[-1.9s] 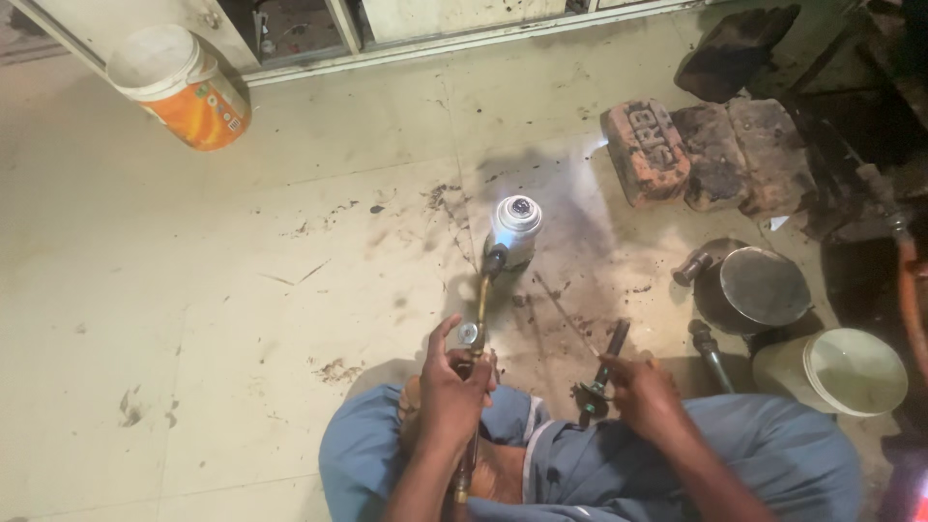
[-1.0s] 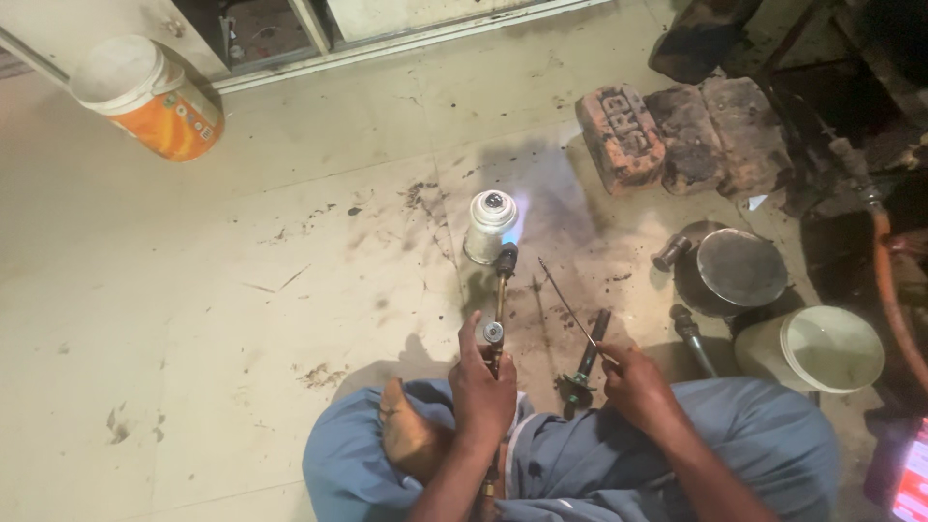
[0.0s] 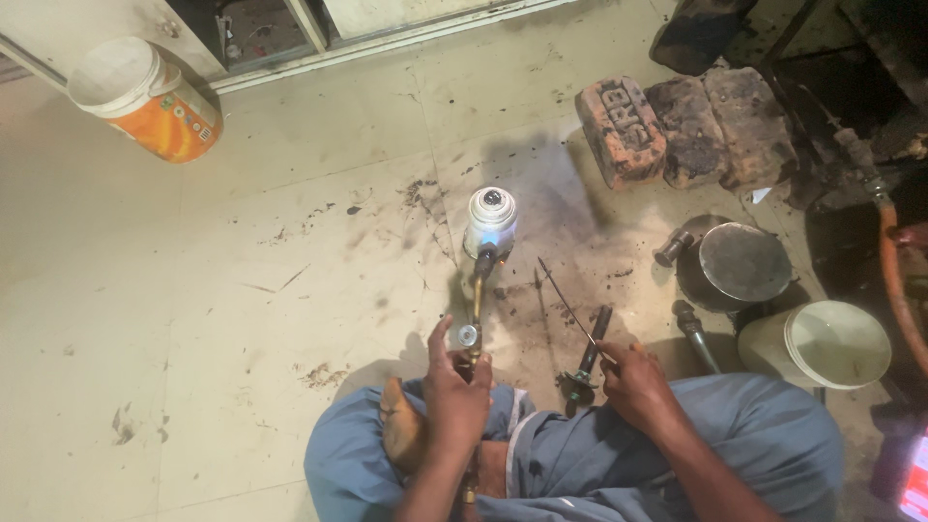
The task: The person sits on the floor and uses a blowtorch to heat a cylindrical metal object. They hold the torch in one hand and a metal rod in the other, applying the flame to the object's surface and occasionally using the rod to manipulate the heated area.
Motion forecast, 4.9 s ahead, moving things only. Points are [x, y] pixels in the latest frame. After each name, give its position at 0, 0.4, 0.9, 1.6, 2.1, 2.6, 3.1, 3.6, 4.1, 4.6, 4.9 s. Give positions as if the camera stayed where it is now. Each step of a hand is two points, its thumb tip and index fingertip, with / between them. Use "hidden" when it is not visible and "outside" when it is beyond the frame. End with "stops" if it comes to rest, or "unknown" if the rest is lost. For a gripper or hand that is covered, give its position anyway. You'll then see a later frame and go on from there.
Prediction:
brass blowtorch: [474, 344] [432, 313] [465, 348] [436, 324] [455, 335] [418, 330] [425, 331] [431, 328] [435, 336] [439, 353] [375, 345]
thin metal rod: [570, 306] [571, 308] [568, 301] [567, 305] [569, 237] [546, 214] [547, 208] [542, 214] [547, 237] [556, 219] [559, 199]
left hand: [485, 360]/[448, 319] [444, 327]/[408, 287] [472, 369]/[439, 327] [448, 343]/[412, 302] [464, 357]/[430, 314] [431, 344]/[389, 306] [438, 347]/[396, 308] [444, 347]/[403, 306] [446, 353]/[408, 314] [449, 369]/[413, 330] [392, 363]/[350, 334]
right hand: [609, 366]/[598, 342] [610, 367]/[598, 345] [610, 371]/[599, 340] [610, 373]/[595, 341] [644, 292]/[627, 268] [620, 240]/[591, 226] [639, 236]/[607, 223] [631, 238]/[598, 228] [575, 275]/[570, 269] [621, 277]/[598, 240] [623, 240]/[595, 219]

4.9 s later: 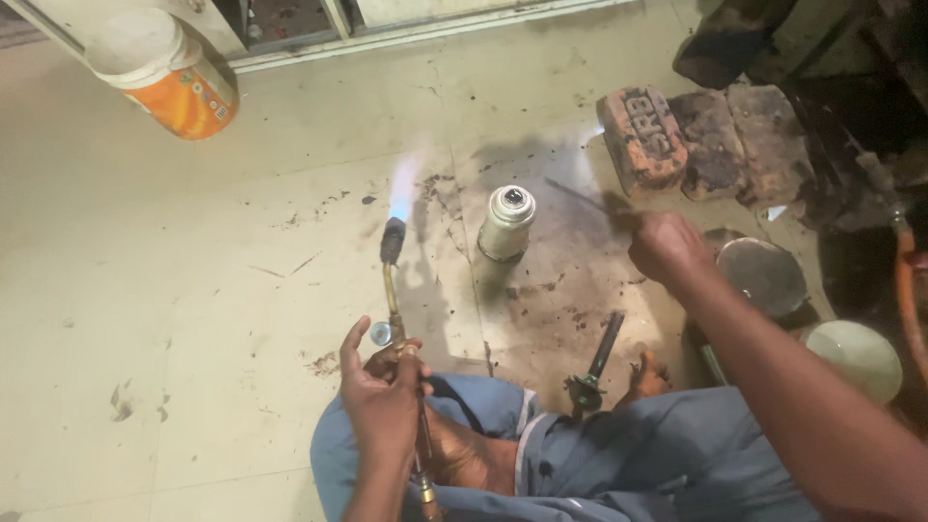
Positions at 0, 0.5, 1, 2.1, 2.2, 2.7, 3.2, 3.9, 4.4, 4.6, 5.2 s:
brass blowtorch: [397, 334] [413, 346] [427, 356] [469, 340] [471, 345] [454, 337] [464, 338] [482, 329] [483, 328] [480, 331] [475, 334]
thin metal rod: [583, 199] [561, 274] [499, 247] [617, 180] [605, 170] [619, 235] [624, 268] [678, 239] [682, 261] [681, 262] [678, 268]
silver metal cylinder: [506, 222] [506, 222] [506, 222] [582, 172] [583, 177] [595, 212] [591, 230] [610, 233] [610, 233] [610, 233] [601, 240]
left hand: [414, 352]/[372, 321] [426, 364]/[387, 332] [439, 377]/[399, 340] [478, 360]/[448, 323] [479, 362]/[450, 324] [465, 352]/[432, 317] [474, 354]/[441, 317] [493, 352]/[458, 311] [494, 348]/[458, 309] [491, 352]/[455, 313] [485, 354]/[448, 315]
right hand: [645, 242]/[617, 221] [603, 317]/[589, 300] [529, 280]/[528, 281] [645, 240]/[647, 229] [633, 217]/[624, 198] [652, 312]/[635, 273] [655, 357]/[652, 304] [732, 317]/[722, 288] [746, 315]/[730, 290] [744, 317]/[727, 294] [740, 321]/[726, 302]

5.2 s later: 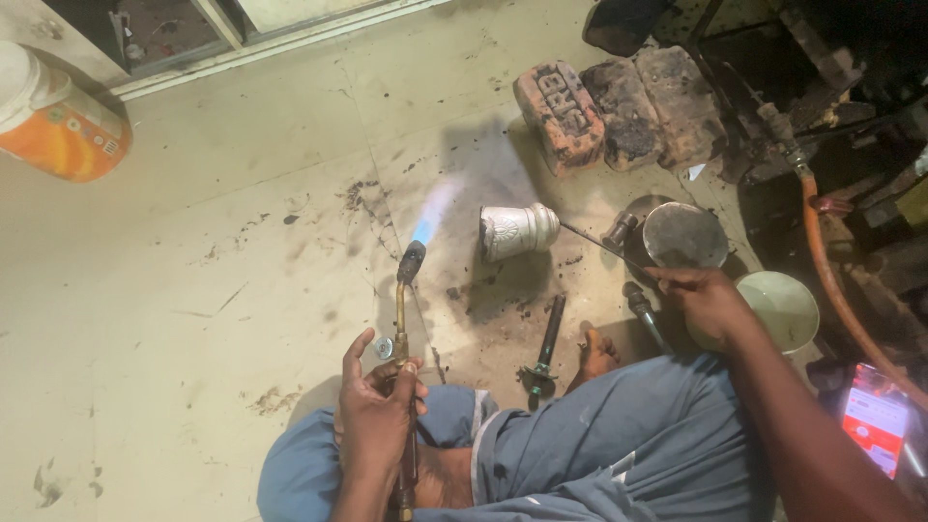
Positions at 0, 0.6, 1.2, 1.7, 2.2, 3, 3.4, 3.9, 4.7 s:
brass blowtorch: [400, 348] [396, 350] [374, 354] [407, 374] [367, 339] [406, 374] [441, 389] [434, 397] [434, 403]
thin metal rod: [600, 245] [598, 247] [538, 239] [501, 242] [561, 228] [579, 290] [535, 299] [526, 311] [510, 320]
silver metal cylinder: [518, 231] [512, 232] [459, 239] [437, 246] stops
left hand: [411, 368]/[371, 332] [407, 369]/[365, 335] [385, 375]/[342, 342] [412, 398]/[377, 356] [372, 362]/[342, 322] [413, 397]/[380, 356] [449, 411]/[413, 371] [446, 418]/[408, 379] [443, 425]/[405, 387]
right hand: [661, 288]/[647, 272] [661, 292]/[646, 276] [603, 279]/[576, 252] [564, 272]/[538, 253] [624, 300]/[615, 267] [604, 334]/[596, 313] [576, 356]/[569, 340] [569, 363]/[563, 346] [567, 376]/[551, 345]

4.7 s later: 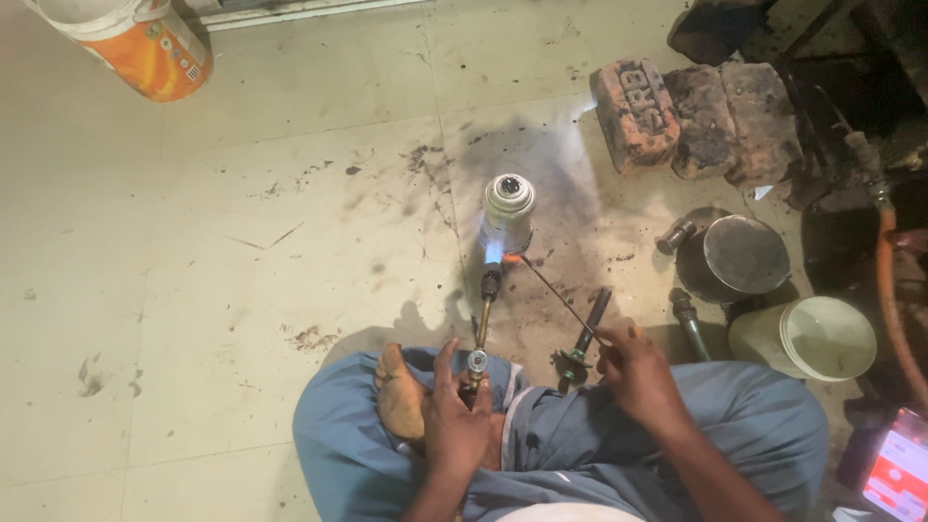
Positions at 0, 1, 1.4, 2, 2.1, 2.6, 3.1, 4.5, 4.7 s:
brass blowtorch: [478, 361] [473, 358] [465, 352] [505, 275] [504, 266] [502, 258] [505, 262] [480, 258] [455, 258]
thin metal rod: [560, 297] [552, 218] [558, 194] [612, 222] [606, 217] [583, 196] [610, 231] [620, 211] [612, 190]
silver metal cylinder: [508, 213] [517, 193] [546, 178] [575, 187] [573, 187] [556, 174] [566, 178] [559, 169] [559, 169]
left hand: [485, 383]/[453, 341] [480, 381]/[447, 340] [475, 373]/[444, 334] [510, 290]/[488, 253] [510, 281]/[488, 245] [513, 275]/[490, 238] [510, 282]/[486, 243] [484, 275]/[461, 239] [461, 274]/[435, 239]
right hand: [609, 360]/[598, 327] [591, 258]/[570, 237] [607, 243]/[589, 223] [663, 278]/[644, 252] [661, 271]/[641, 249] [634, 245]/[615, 225] [646, 284]/[637, 256] [644, 247]/[636, 225] [639, 226]/[623, 207]

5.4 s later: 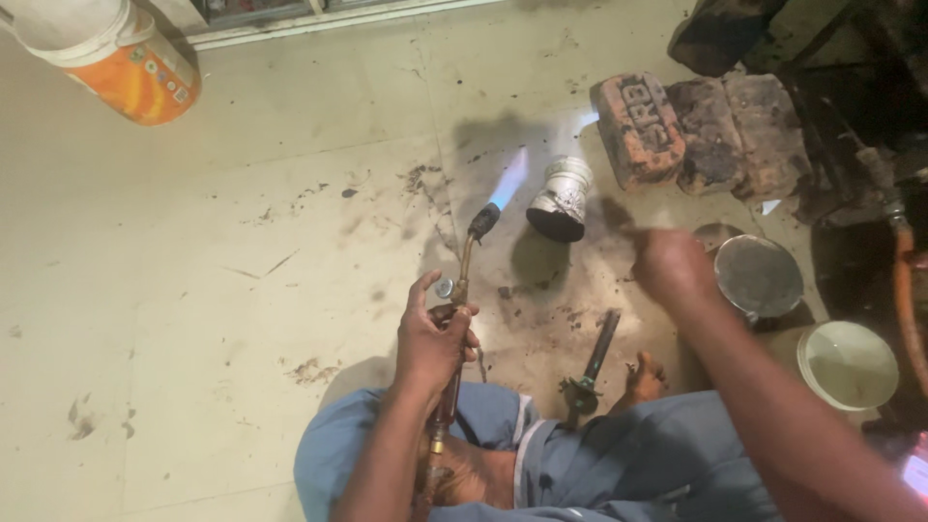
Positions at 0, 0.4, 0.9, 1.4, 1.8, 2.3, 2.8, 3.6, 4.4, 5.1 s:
brass blowtorch: [460, 294] [449, 291] [442, 319] [401, 325] [346, 343] [326, 353] [388, 319] [472, 303] [481, 319] [485, 328]
thin metal rod: [616, 219] [597, 162] [529, 236] [501, 359] [445, 331] [409, 251] [516, 240] [526, 229] [552, 275] [564, 299]
silver metal cylinder: [561, 199] [557, 195] [475, 250] [405, 271] [401, 274] [405, 248] [491, 209] [501, 213] [508, 235] [515, 255]
left hand: [468, 311]/[439, 273] [457, 309]/[430, 271] [454, 338]/[423, 302] [410, 349]/[375, 307] [359, 352]/[322, 317] [338, 359]/[299, 327] [401, 343]/[368, 305] [481, 323]/[453, 283] [490, 346]/[464, 301] [493, 353]/[469, 307]
right hand: [646, 245]/[624, 226] [640, 162]/[639, 161] [583, 279]/[558, 258] [537, 391]/[506, 360] [501, 363]/[482, 344] [462, 314]/[446, 288] [556, 315]/[537, 282] [575, 299]/[555, 263] [599, 350]/[574, 311] [621, 394]/[601, 338]

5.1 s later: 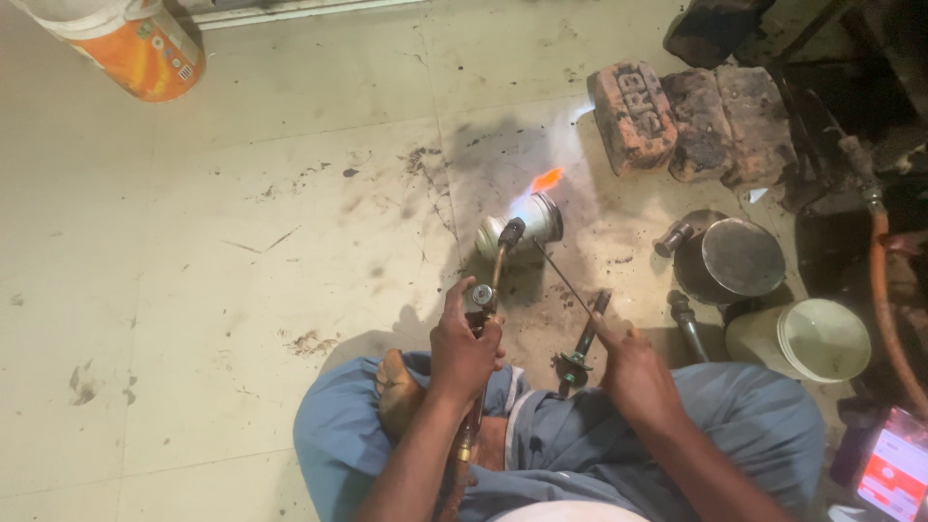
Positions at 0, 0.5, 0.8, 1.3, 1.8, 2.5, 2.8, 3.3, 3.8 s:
brass blowtorch: [489, 297] [494, 315] [496, 334] [499, 330] [496, 325] [481, 299] [474, 294] [466, 287] [479, 306]
thin metal rod: [563, 276] [570, 277] [575, 289] [588, 310] [560, 260] [519, 190] [516, 187] [506, 178] [566, 218]
silver metal cylinder: [521, 225] [532, 245] [533, 254] [539, 261] [527, 241] [502, 205] [490, 188] [492, 191] [500, 198]
left hand: [497, 321]/[474, 278] [501, 341]/[479, 298] [503, 361]/[482, 316] [506, 359]/[484, 311] [502, 352]/[483, 305] [489, 321]/[466, 283] [481, 319]/[461, 282] [476, 308]/[454, 273] [487, 326]/[463, 292]
right hand: [615, 365]/[597, 312] [620, 366]/[606, 317] [630, 376]/[612, 337] [647, 399]/[627, 355] [609, 342]/[590, 301] [572, 232]/[550, 212] [574, 235]/[548, 211] [561, 218]/[536, 199] [607, 282]/[598, 246]

